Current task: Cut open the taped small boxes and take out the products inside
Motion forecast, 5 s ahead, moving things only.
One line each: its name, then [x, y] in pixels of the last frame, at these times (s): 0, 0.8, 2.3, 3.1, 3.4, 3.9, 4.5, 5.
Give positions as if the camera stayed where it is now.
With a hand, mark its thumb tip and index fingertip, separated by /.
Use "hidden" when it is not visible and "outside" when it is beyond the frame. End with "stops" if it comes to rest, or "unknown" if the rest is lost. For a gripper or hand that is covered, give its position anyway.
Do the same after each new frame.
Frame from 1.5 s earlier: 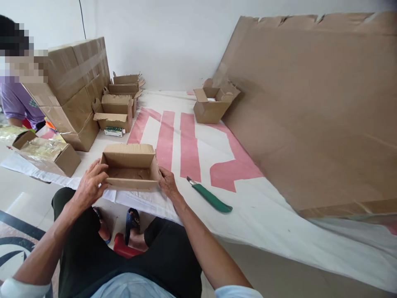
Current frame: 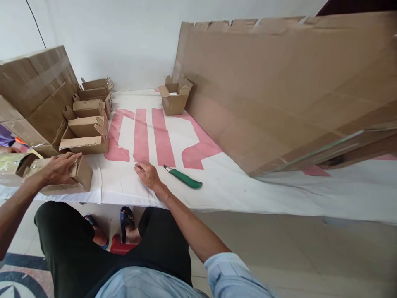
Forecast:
small taped cardboard box: [63, 175] [94, 180] [97, 185] [100, 184] [94, 186] [84, 191] stops
green utility knife: [184, 177] [173, 172] [137, 173] [136, 170] [136, 171] [105, 172] [97, 171] [95, 172]
left hand: [76, 179]/[83, 155] [73, 174]/[75, 172] [86, 182]/[87, 180] [83, 186]/[89, 185] [90, 185]/[92, 180] [92, 189]/[92, 178] stops
right hand: [135, 167]/[135, 169] [172, 175]/[174, 175] [140, 173]/[141, 174] [137, 174]/[140, 170] [137, 173]/[139, 169] [115, 168]/[117, 172] [106, 168]/[111, 174] [100, 168]/[110, 172]

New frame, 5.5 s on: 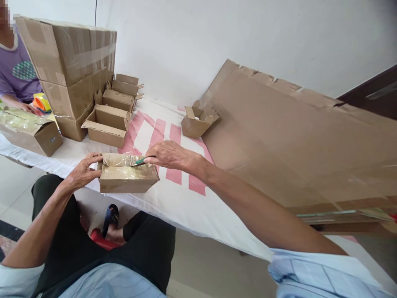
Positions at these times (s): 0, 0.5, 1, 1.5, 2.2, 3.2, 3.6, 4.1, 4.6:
green utility knife: [143, 161] [188, 150] [185, 184] [193, 188] stops
left hand: [105, 173]/[111, 161] [112, 171]/[114, 161] [113, 171]/[116, 156] [114, 172]/[111, 148] [117, 169]/[111, 151] [115, 180]/[112, 154] [118, 185]/[113, 154] [117, 189]/[113, 158] [116, 195]/[113, 162]
right hand: [138, 160]/[153, 164] [186, 154]/[185, 160] [173, 173]/[170, 170] [156, 186]/[154, 182] [149, 169]/[147, 178] [159, 173]/[159, 174] [157, 170]/[156, 163] [164, 166]/[167, 158] [136, 183]/[142, 184]

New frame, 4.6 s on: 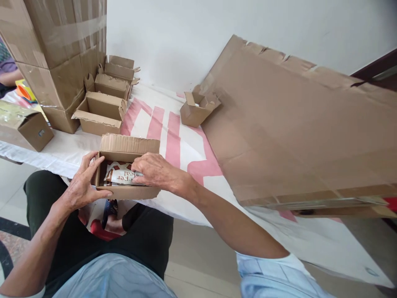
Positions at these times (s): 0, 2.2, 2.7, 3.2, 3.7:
white Super Meal packets: [123, 175] hidden hidden [120, 156] [121, 157]

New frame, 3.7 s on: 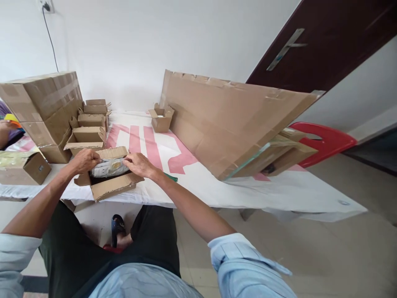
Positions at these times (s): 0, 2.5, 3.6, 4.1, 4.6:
white Super Meal packets: [110, 168] [102, 144] [102, 131] [103, 129] [86, 110]
left hand: [101, 161]/[90, 166] [100, 155]/[95, 153] [100, 146]/[95, 143] [99, 144]/[91, 139] [82, 133]/[72, 123]

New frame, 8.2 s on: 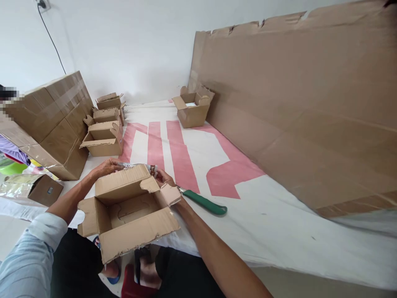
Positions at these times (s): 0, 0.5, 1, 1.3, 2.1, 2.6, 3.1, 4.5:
small taped cardboard box: [130, 212] [130, 212] [130, 212] [130, 212] [95, 159] [98, 166] stops
white Super Meal packets: [136, 167] [105, 152] [104, 153] [103, 154] hidden hidden hidden hidden
left hand: [125, 169]/[124, 171] [98, 149]/[94, 153] unknown
right hand: [148, 179]/[150, 171] [150, 177]/[151, 170] [150, 177]/[149, 169] [150, 177]/[149, 168] [151, 177]/[151, 170] [150, 181]/[152, 178] [181, 192]/[182, 185] [187, 193]/[186, 188]

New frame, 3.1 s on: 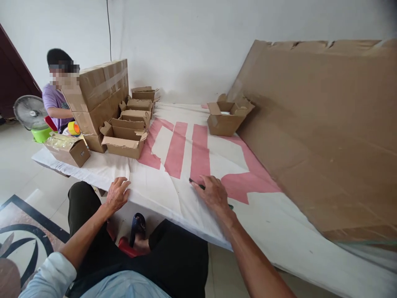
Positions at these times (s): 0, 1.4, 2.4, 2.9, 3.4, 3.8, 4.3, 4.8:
small taped cardboard box: [68, 150] [68, 150] [68, 150] [68, 150] [77, 154] [84, 157] [133, 174] [145, 175]
left hand: [126, 188]/[132, 184] [123, 190]/[124, 187] [113, 191]/[117, 188] [58, 149]/[47, 147] unknown
right hand: [193, 182]/[196, 178] [199, 183]/[199, 180] [162, 211]/[158, 206] [199, 197]/[202, 191] [200, 197]/[203, 190] stops

